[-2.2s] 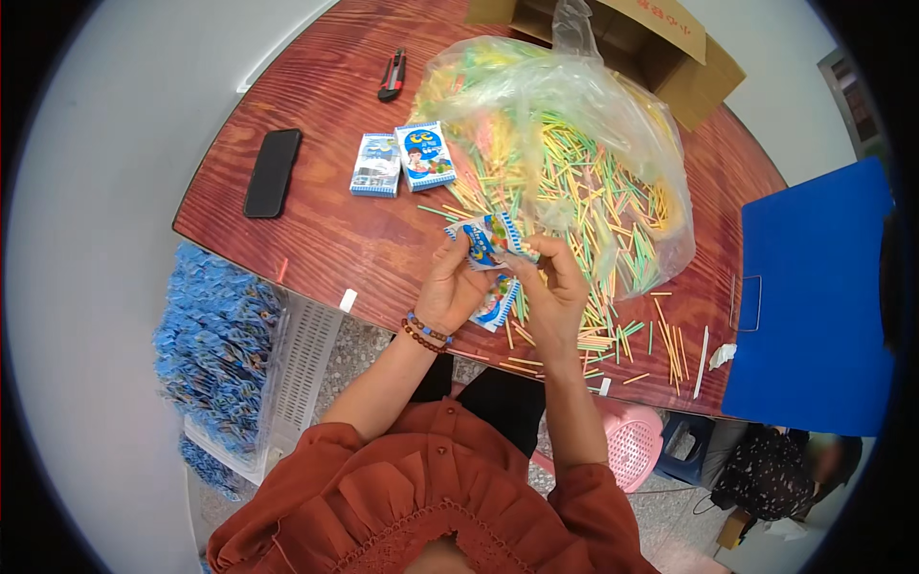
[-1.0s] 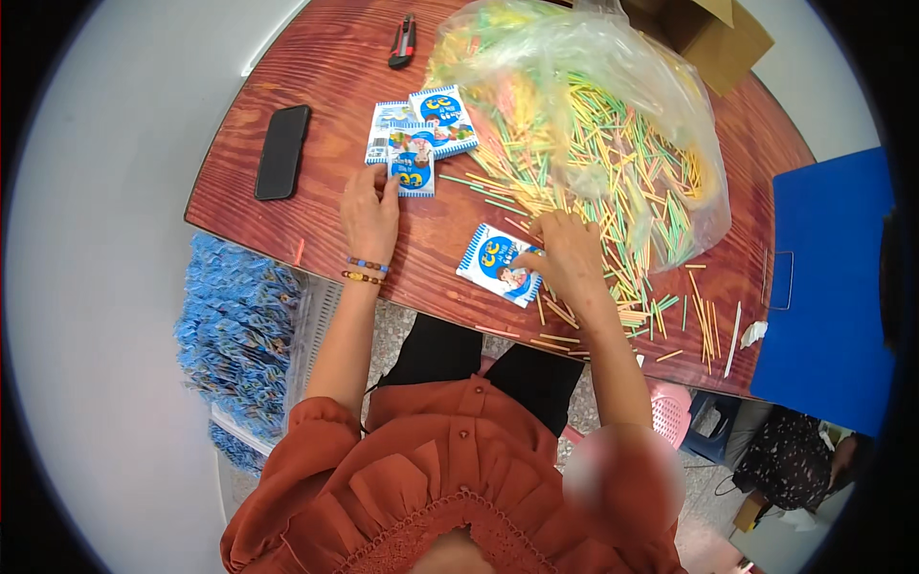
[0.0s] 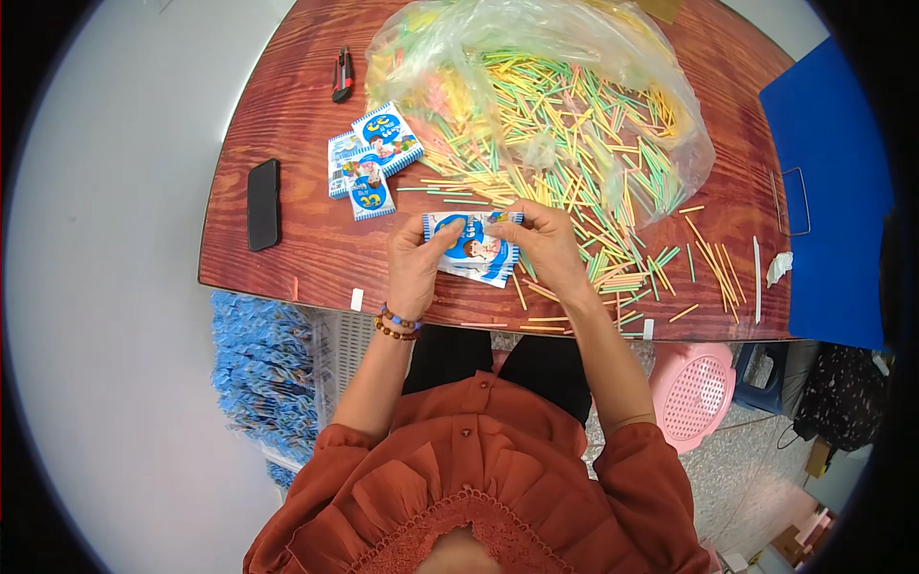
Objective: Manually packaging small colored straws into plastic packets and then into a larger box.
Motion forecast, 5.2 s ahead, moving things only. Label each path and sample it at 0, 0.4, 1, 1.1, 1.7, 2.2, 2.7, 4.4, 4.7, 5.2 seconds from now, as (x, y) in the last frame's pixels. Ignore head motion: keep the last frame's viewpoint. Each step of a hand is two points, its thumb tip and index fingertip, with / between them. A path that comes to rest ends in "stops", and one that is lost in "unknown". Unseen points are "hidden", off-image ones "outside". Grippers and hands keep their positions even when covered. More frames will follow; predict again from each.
blue and white plastic packet: (471, 238) (487, 255) (481, 245) (479, 245) (467, 245) (482, 241) (500, 233) (552, 184) stops
bunch of colored straws: hidden hidden hidden hidden (580, 191) (576, 192) (615, 196) hidden hidden hidden
left hand: (458, 226)/(458, 225) (467, 244)/(470, 237) (453, 240)/(462, 238) (453, 240)/(461, 236) (446, 241)/(455, 237) (455, 232)/(468, 236) (473, 221)/(490, 228) (522, 175)/(544, 166) stops
right hand: (490, 231)/(489, 231) (504, 246)/(502, 245) (560, 187)/(581, 189) (547, 196)/(577, 190) (568, 187)/(577, 185) (558, 192)/(560, 190) (611, 191)/(609, 169) (610, 159)/(594, 130) (613, 166)/(579, 136) (583, 167)/(568, 142)

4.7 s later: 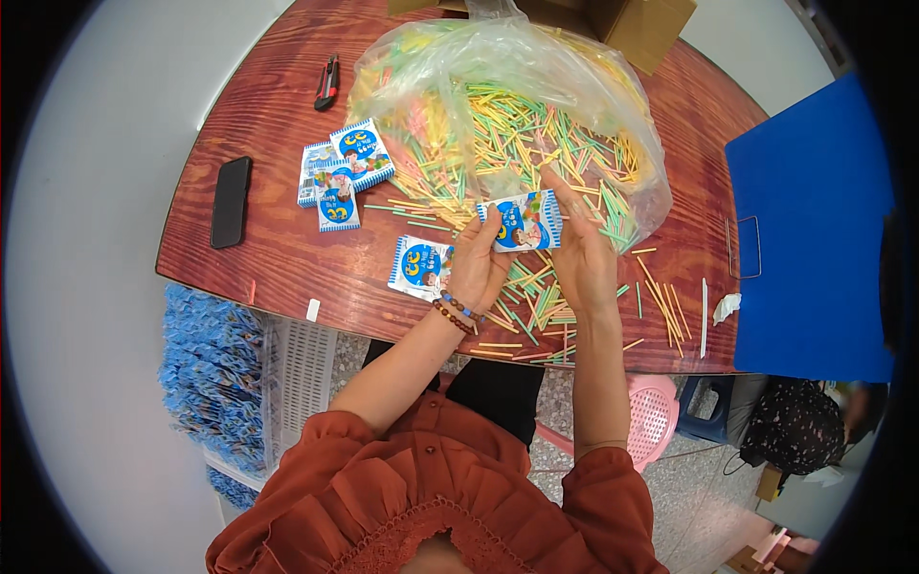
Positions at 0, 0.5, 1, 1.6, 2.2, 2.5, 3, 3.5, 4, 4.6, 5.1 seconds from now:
blue and white plastic packet: (518, 221) (520, 223) (517, 204) (470, 214) (329, 204) stops
blue and white plastic packet: (424, 267) (424, 267) (424, 267) (424, 267) (424, 267) (424, 258) (445, 263) (472, 292) (472, 288) (459, 289) (461, 288)
bunch of colored straws: hidden hidden hidden hidden hidden hidden hidden hidden (562, 297) (576, 264) (572, 257)
left hand: (488, 208)/(510, 201) (491, 208)/(513, 202) (485, 198)/(507, 191) (450, 229)/(440, 202) (318, 206)/(307, 205) (313, 204)/(300, 200) (430, 245)/(428, 244) (434, 270)/(440, 267) stops
right hand: (580, 207)/(550, 175) (551, 205)/(539, 179) (563, 198)/(560, 174) (483, 204)/(473, 203) (437, 241)/(451, 224) (456, 255)/(468, 248) (464, 260)/(462, 254) (497, 290)/(493, 294) (574, 303)/(578, 269) (581, 280)/(583, 273) (569, 271)/(574, 264)

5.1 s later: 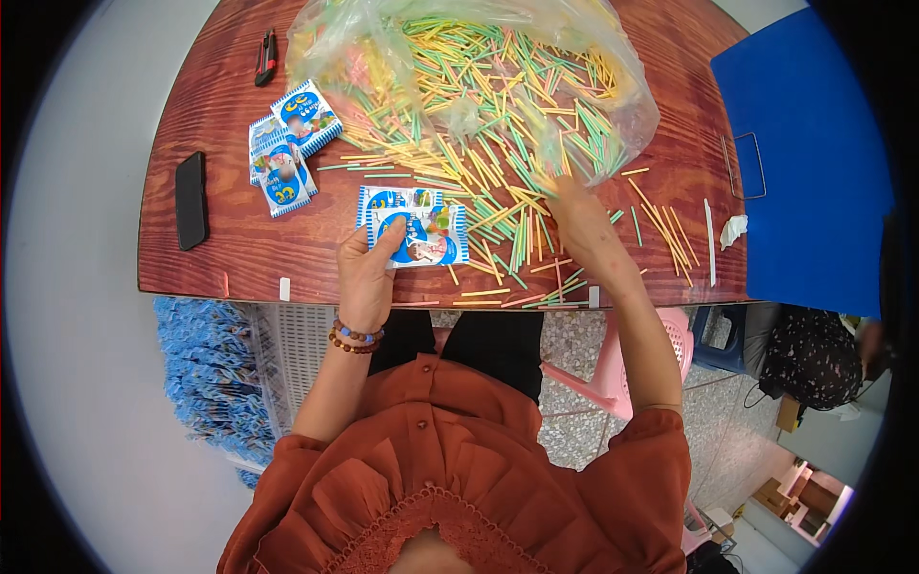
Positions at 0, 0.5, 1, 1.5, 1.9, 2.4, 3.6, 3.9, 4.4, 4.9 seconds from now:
blue and white plastic packet: (419, 238) (407, 236) (432, 214) (439, 213) (435, 192) (434, 164) (295, 194) (278, 188) (274, 204) (274, 204)
blue and white plastic packet: (399, 199) (399, 199) (399, 199) (399, 199) (399, 199) (399, 199) (399, 199) (399, 199) (396, 220) (389, 213)
bunch of colored straws: (554, 187) (551, 173) (546, 170) (520, 190) (496, 176) hidden hidden hidden hidden hidden
left hand: (397, 224)/(403, 217) (391, 223)/(398, 217) (413, 200)/(425, 200) (423, 199)/(438, 196) (423, 183)/(439, 173) (417, 159)/(442, 146) (307, 213)/(310, 203) (286, 204)/(283, 212) (372, 208)/(350, 190) (364, 195)/(351, 192)
right hand: (553, 202)/(557, 193) (547, 188)/(544, 181) (544, 175)/(532, 161) (501, 189)/(488, 168) (480, 181)/(486, 133) (578, 131)/(550, 100) (336, 160)/(334, 157) (307, 158)/(312, 152) (462, 205)/(467, 190) (413, 188)/(414, 166)

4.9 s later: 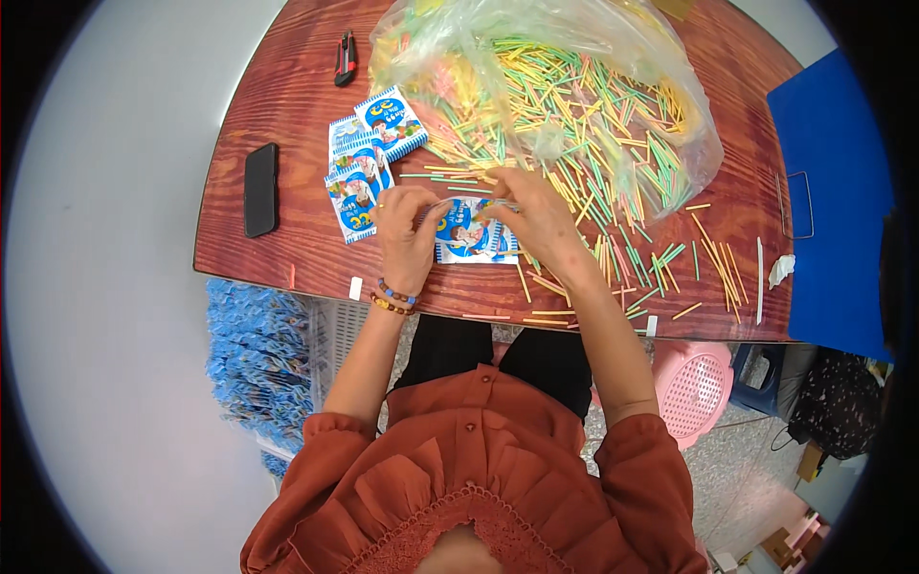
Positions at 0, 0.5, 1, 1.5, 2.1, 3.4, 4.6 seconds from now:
blue and white plastic packet: (474, 227) (476, 238) (470, 240) (469, 239) (498, 231) (513, 204) (380, 213)
bunch of colored straws: hidden hidden hidden hidden (613, 197) (594, 193) hidden
left hand: (445, 206)/(434, 201) (453, 221)/(455, 220) (427, 225)/(438, 226) (430, 224)/(441, 225) (461, 207)/(473, 214) (473, 191)/(487, 196) (376, 238)/(375, 227)
right hand: (494, 205)/(497, 183) (497, 232)/(494, 228) (574, 224)/(585, 216) (569, 239)/(575, 228) (616, 188)/(605, 176) (590, 185)/(571, 164) (391, 192)/(402, 191)

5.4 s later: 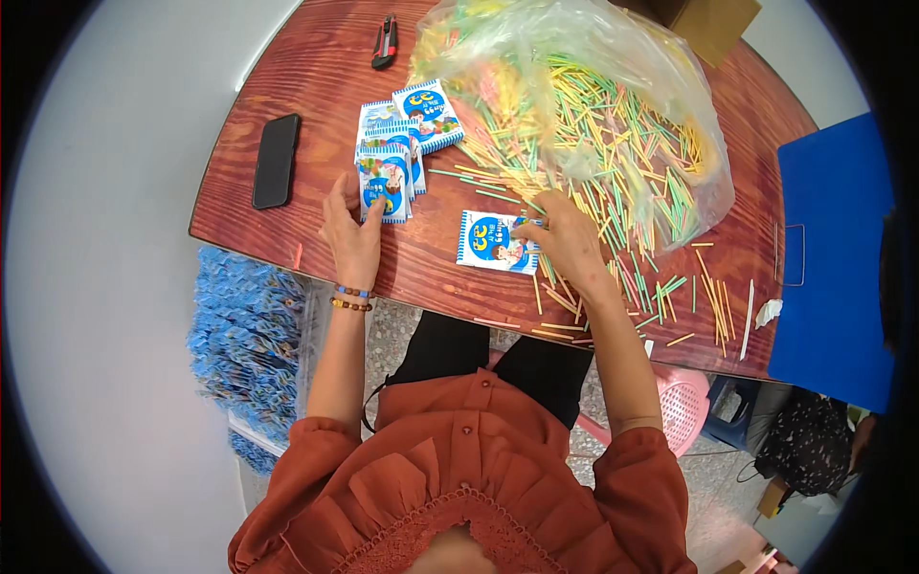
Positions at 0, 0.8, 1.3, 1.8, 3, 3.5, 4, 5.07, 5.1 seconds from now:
blue and white plastic packet: (498, 241) (503, 218) (498, 253) (512, 264) (535, 246) (537, 246) (529, 243) (553, 241) (552, 239)
bunch of colored straws: hidden hidden hidden (633, 281) (649, 247) (600, 246) (596, 242) (618, 243) (616, 241)
left hand: (382, 199)/(350, 176) (496, 205)/(495, 201) (482, 232)/(491, 228) (493, 241)/(501, 241) (519, 226)/(530, 227) (522, 225)/(526, 221) (516, 224)/(525, 223) (522, 218)/(539, 219) (523, 217)/(539, 216)
right hand: (521, 230)/(538, 217) (532, 210)/(527, 206) (529, 255)/(524, 249) (627, 278)/(646, 278) (663, 238)/(659, 222) (584, 253)/(582, 251) (585, 239)/(578, 244) (621, 238)/(606, 220) (618, 236)/(603, 216)

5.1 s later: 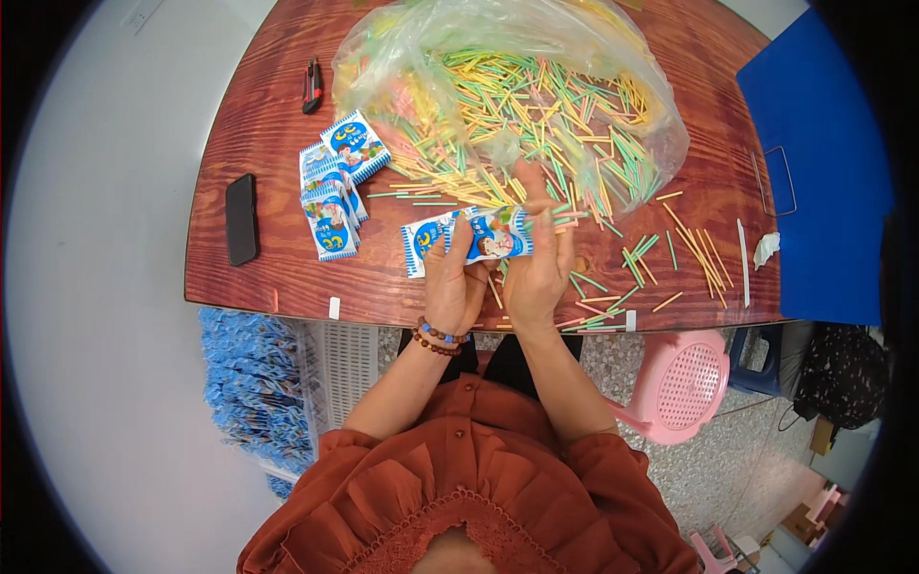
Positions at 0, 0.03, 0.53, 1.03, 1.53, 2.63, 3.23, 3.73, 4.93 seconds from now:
blue and white plastic packet: (491, 234) (490, 232) (482, 187) (412, 211) (336, 230) (325, 236) stops
blue and white plastic packet: (429, 243) (429, 243) (429, 243) (429, 243) (429, 243) (431, 221) (437, 246) (456, 261) (434, 251)
left hand: (458, 220)/(477, 216) (458, 218)/(476, 213) (446, 189)/(483, 168) (389, 224)/(391, 215) (334, 236)/(311, 219) (416, 217)/(408, 208) (423, 239)/(424, 234) (447, 254)/(450, 245) (409, 247)/(420, 244)
right hand: (554, 213)/(536, 199) (549, 213)/(531, 196) (517, 205)/(530, 144) (436, 203)/(431, 196) (385, 213)/(391, 196) (455, 200)/(456, 198) (464, 236)/(460, 230) (484, 251)/(479, 250) (515, 209)/(551, 186)

